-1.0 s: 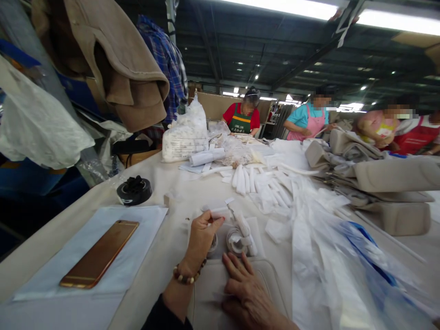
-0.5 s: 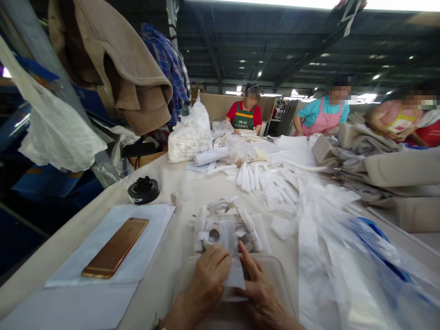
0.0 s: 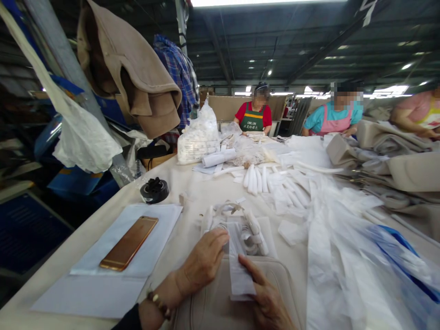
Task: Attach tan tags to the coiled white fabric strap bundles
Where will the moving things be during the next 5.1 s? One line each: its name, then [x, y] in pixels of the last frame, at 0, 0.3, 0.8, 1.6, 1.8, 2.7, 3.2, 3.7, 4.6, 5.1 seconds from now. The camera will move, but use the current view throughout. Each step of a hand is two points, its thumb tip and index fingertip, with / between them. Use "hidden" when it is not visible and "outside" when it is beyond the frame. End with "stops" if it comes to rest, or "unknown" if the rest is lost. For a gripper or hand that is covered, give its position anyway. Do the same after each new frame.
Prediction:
left hand: [223, 249]/[233, 239] [231, 240]/[234, 238] [233, 242]/[238, 240] [229, 237]/[233, 237] [227, 241]/[237, 227] [237, 266]/[240, 269] [239, 277]/[239, 285] [236, 284]/[239, 289] [240, 275]/[242, 275] [241, 294]/[242, 274]
right hand: [251, 294]/[236, 292] [252, 297]/[238, 292] [249, 293]/[244, 273] [257, 297]/[241, 300] [258, 298]/[240, 297] [253, 290]/[241, 293] [253, 287]/[240, 287] [250, 289]/[240, 296] [248, 296]/[236, 303] unknown

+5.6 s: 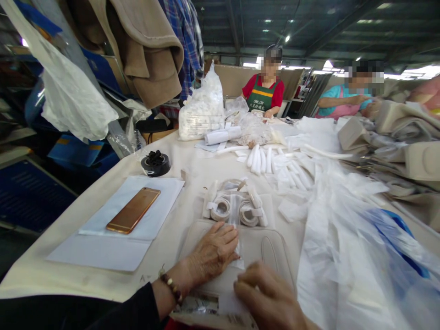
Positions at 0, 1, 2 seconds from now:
left hand: [238, 256]/[241, 243] [225, 260]/[235, 259] [224, 265]/[236, 258]

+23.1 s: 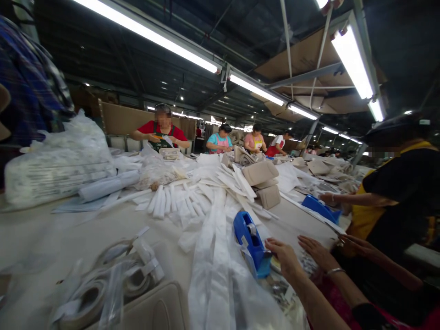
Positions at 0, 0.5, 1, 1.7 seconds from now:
translucent white plastic strip: hidden hidden [114, 318] outside

